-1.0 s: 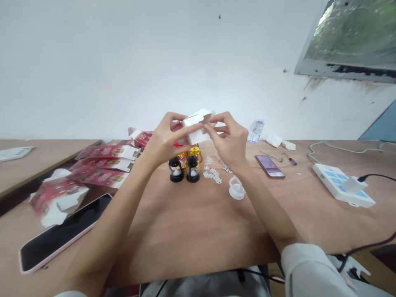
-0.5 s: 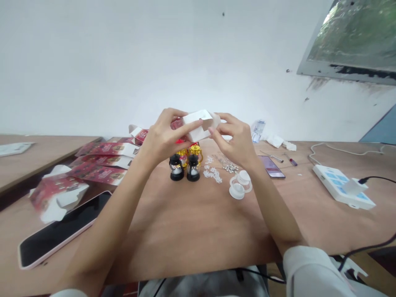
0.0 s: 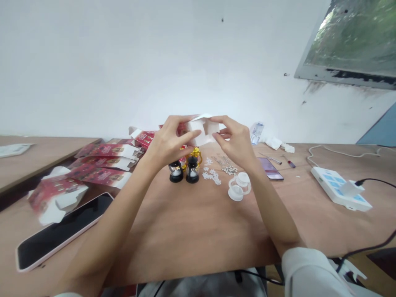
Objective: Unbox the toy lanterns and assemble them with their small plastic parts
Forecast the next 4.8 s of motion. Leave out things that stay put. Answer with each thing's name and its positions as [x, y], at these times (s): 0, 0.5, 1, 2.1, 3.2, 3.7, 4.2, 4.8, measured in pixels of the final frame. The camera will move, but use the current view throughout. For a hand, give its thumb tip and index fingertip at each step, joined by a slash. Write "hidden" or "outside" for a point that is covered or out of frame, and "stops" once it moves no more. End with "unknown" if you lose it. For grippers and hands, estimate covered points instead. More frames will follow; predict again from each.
red and white cardboard box: [199, 130] [194, 135] [192, 140] [194, 140] [194, 142] [181, 118] [190, 137] [200, 137]
white toy lantern: [239, 186] [239, 186] [239, 186] [239, 186] [239, 186] [239, 186] [239, 186] [250, 150]
left hand: [192, 142]/[201, 136] [201, 147]/[199, 126] [197, 145]/[195, 135] [201, 148]/[199, 134] [205, 151]/[204, 137] [194, 134]/[174, 98] [200, 145]/[175, 114] [209, 156]/[189, 131]
right hand: [217, 134]/[208, 122] [215, 129]/[209, 125] [207, 132]/[196, 126] [200, 137]/[197, 126] [197, 140]/[197, 125] [189, 157]/[180, 152] [241, 189]/[240, 162] [256, 149]/[256, 128]

